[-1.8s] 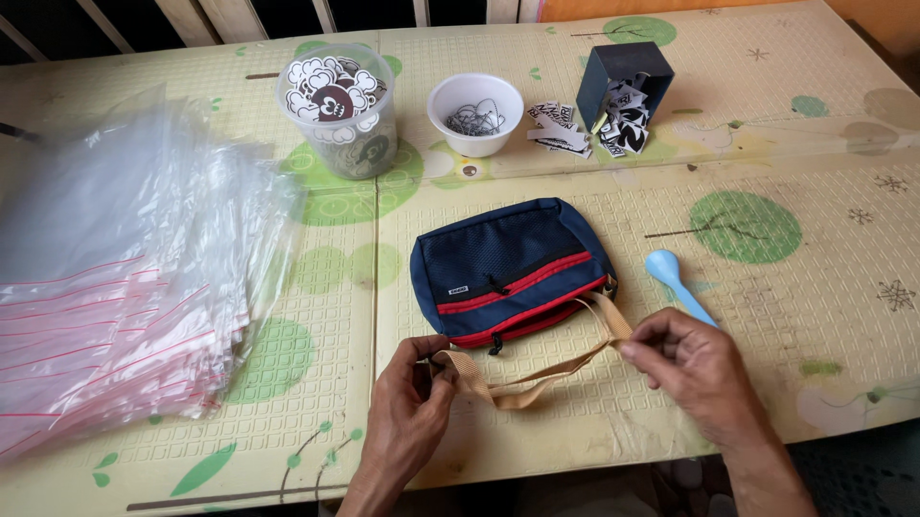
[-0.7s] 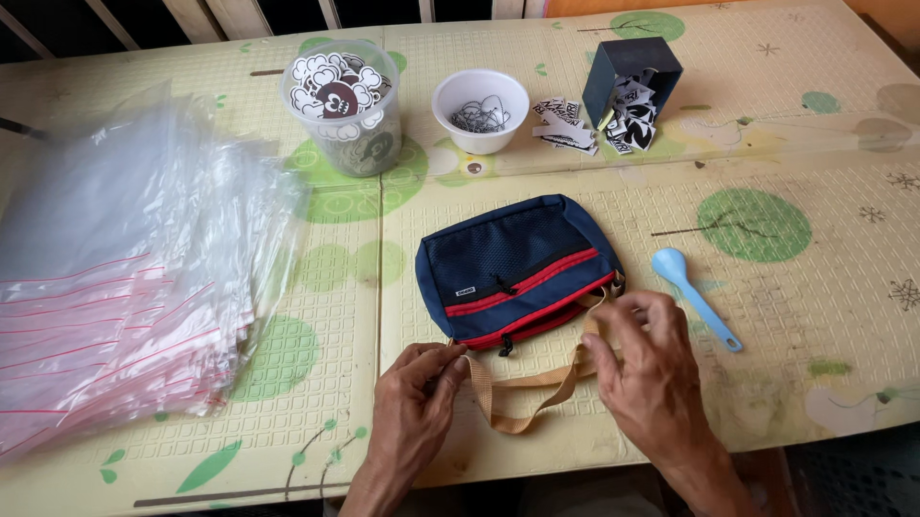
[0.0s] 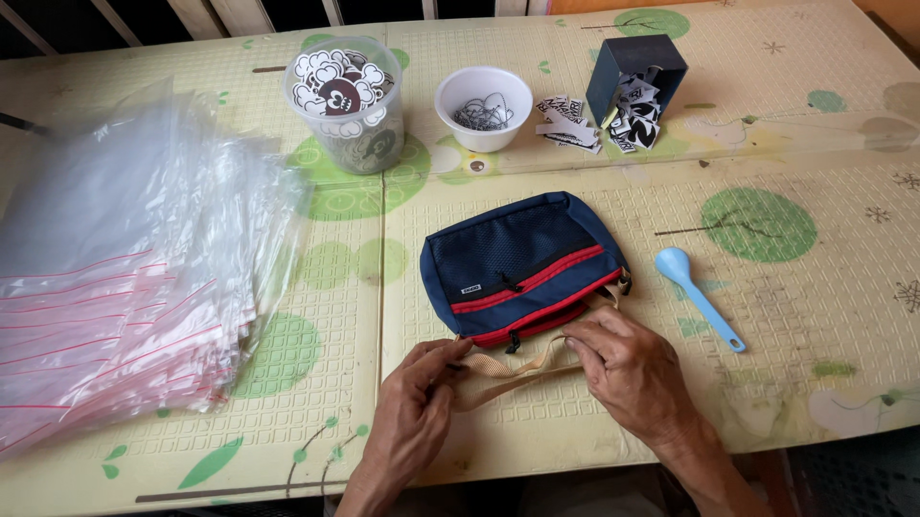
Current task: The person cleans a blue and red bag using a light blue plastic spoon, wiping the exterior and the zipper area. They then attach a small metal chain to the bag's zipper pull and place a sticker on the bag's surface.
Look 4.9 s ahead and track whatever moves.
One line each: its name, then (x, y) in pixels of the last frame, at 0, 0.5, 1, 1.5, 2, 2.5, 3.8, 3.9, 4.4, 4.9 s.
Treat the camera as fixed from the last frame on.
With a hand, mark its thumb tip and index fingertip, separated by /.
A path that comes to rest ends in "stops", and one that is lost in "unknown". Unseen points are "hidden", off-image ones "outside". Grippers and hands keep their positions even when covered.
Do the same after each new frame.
left hand: (436, 389)/(475, 343) (444, 412)/(459, 384) (429, 391)/(431, 390) (495, 352)/(501, 344) (526, 326)/(512, 324) (526, 325)/(513, 323) (507, 318)/(518, 312) (499, 320)/(516, 310) (500, 330)/(515, 319) (536, 347)/(523, 320)
right hand: (574, 343)/(564, 333) (559, 350)/(567, 350) (542, 402)/(552, 359) (619, 328)/(633, 317) (575, 297)/(577, 293) (572, 324)/(585, 300) (544, 331)/(546, 332) (525, 336)/(537, 336) (521, 345)/(521, 339) (614, 303)/(631, 297)

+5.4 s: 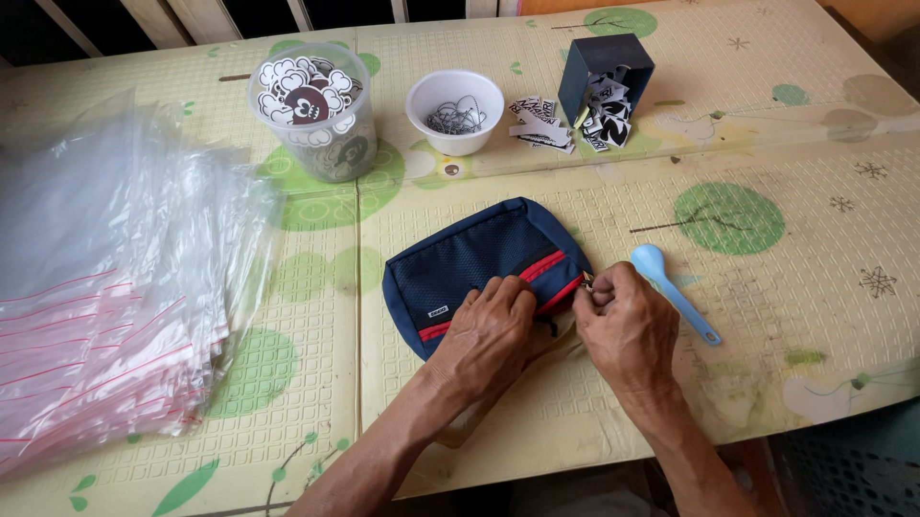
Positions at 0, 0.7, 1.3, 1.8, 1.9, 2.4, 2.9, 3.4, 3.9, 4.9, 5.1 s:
left hand: (532, 338)/(520, 321) (530, 340)/(518, 328) (528, 329)/(519, 326) (534, 348)/(524, 332) (535, 356)/(524, 338) (528, 335)/(519, 331) (541, 346)/(528, 337) (533, 343)/(521, 330) (529, 348)/(521, 335) (537, 339)/(523, 335) (536, 340)/(527, 327)
right hand: (583, 293)/(601, 292) (564, 297)/(576, 254) (581, 304)/(595, 305) (582, 293)/(595, 275) (586, 296)/(605, 280) (588, 314)/(598, 317) (573, 274)/(573, 250) (564, 326)/(599, 325) (578, 308)/(600, 296) (587, 322)/(593, 329) (588, 316)/(590, 311)

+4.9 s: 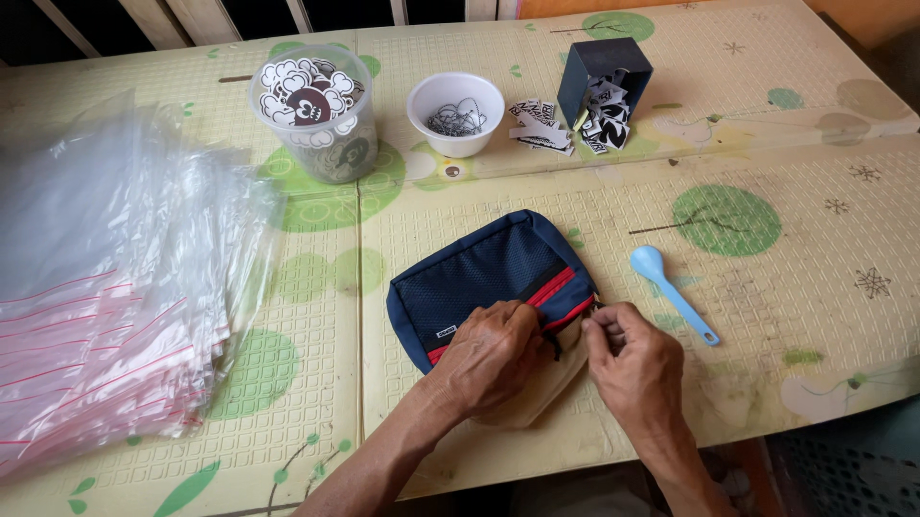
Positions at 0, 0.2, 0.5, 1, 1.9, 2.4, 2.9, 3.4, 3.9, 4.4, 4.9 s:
left hand: (538, 341)/(524, 337) (538, 341)/(529, 328) (535, 339)/(532, 327) (537, 324)/(541, 328) (552, 327)/(543, 327) (548, 324)/(550, 327) (566, 332)/(555, 322) (565, 329)/(556, 324) (567, 322)/(555, 317) (555, 324)/(562, 308) (563, 329)/(552, 327)
right hand: (588, 323)/(594, 331) (589, 317)/(591, 313) (552, 343)/(553, 336) (599, 334)/(608, 325) (588, 314)/(592, 312) (596, 314)/(602, 318) (594, 318)/(595, 322) (587, 319)/(588, 318) (581, 311)/(596, 313) (596, 311)/(602, 296) (576, 303)/(586, 306)

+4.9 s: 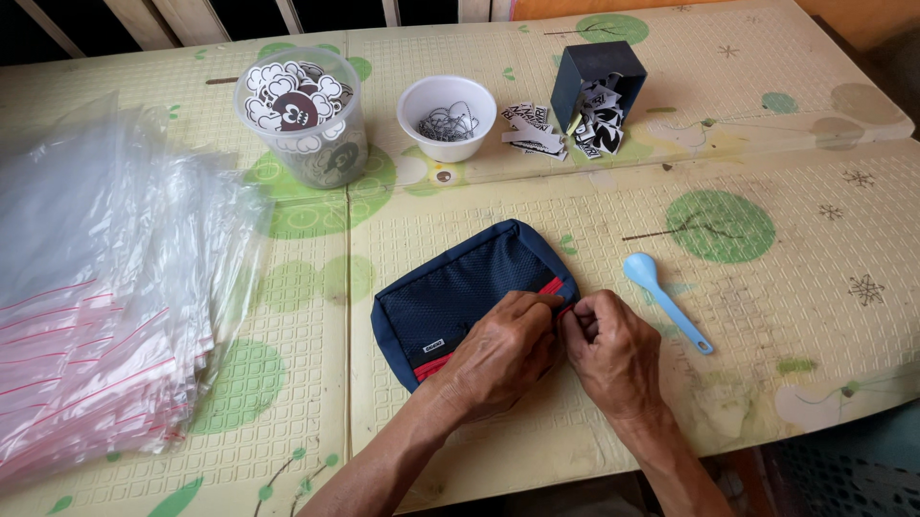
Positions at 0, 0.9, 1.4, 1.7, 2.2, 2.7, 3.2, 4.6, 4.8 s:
navy and red bag with tan strap: (474, 299) (477, 304) (467, 302) (469, 304) (469, 304) (471, 303) (470, 305) (482, 319) (485, 319)
left hand: (556, 339)/(545, 337) (559, 338)/(545, 340) (550, 330)/(540, 323) (550, 334)/(544, 319) (558, 341)/(543, 331) (560, 339)/(544, 329) (538, 329)/(532, 328) (446, 323)/(420, 298) (440, 315)/(409, 274)
right hand: (569, 312)/(579, 315) (575, 314)/(590, 286) (564, 309)/(576, 306) (569, 333)/(585, 322) (579, 313)/(594, 319) (560, 329)/(575, 326) (570, 324)/(561, 315) (559, 323)/(559, 293) (553, 338)/(563, 307)

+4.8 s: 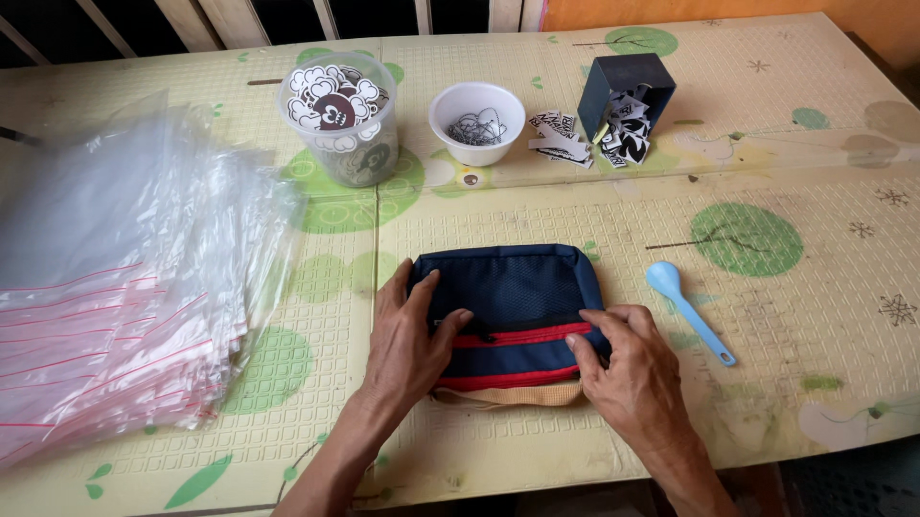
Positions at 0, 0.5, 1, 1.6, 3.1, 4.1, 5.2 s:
light blue plastic spoon: (687, 310) (687, 304) (469, 278) (501, 258) (614, 309) (667, 381) (695, 255)
left hand: (464, 313)/(435, 271) (465, 373)/(413, 299) (464, 385)/(411, 366) (466, 382)/(402, 339) (472, 375)/(428, 330) (475, 371)/(431, 326) (547, 321)/(517, 281)
right hand: (574, 341)/(585, 311) (698, 333)/(694, 303) (485, 288)/(459, 264) (516, 271)/(490, 244) (632, 321)/(593, 303) (707, 381)/(708, 379) (710, 276)/(700, 249)

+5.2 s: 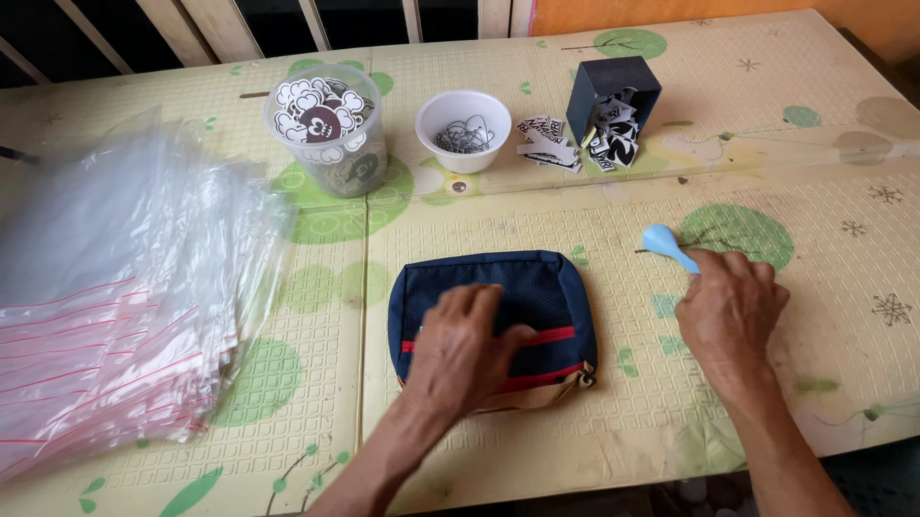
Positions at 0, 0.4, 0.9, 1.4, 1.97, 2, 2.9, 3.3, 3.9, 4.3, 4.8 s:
small thin metal chain: hidden hidden hidden hidden hidden hidden (491, 132) (487, 230) (464, 252) (455, 235) (443, 224)
left hand: (530, 329)/(500, 290) (439, 265)/(429, 245) (423, 256)/(418, 248) (426, 257)/(420, 249) (426, 257)/(420, 249) (426, 257)/(420, 249) (420, 233)/(417, 226) (489, 250)/(476, 237) (463, 233)/(448, 232) (447, 212)/(432, 215) (434, 205)/(416, 209)
right hand: (698, 280)/(687, 253) (575, 177)/(563, 169) (483, 121)/(474, 121) (468, 129)/(472, 122) (463, 125)/(460, 121) (463, 128)/(461, 121) (511, 133)/(506, 124) (493, 217)/(501, 209) (470, 251)/(466, 255) (464, 223)/(451, 228) (445, 217)/(435, 223)

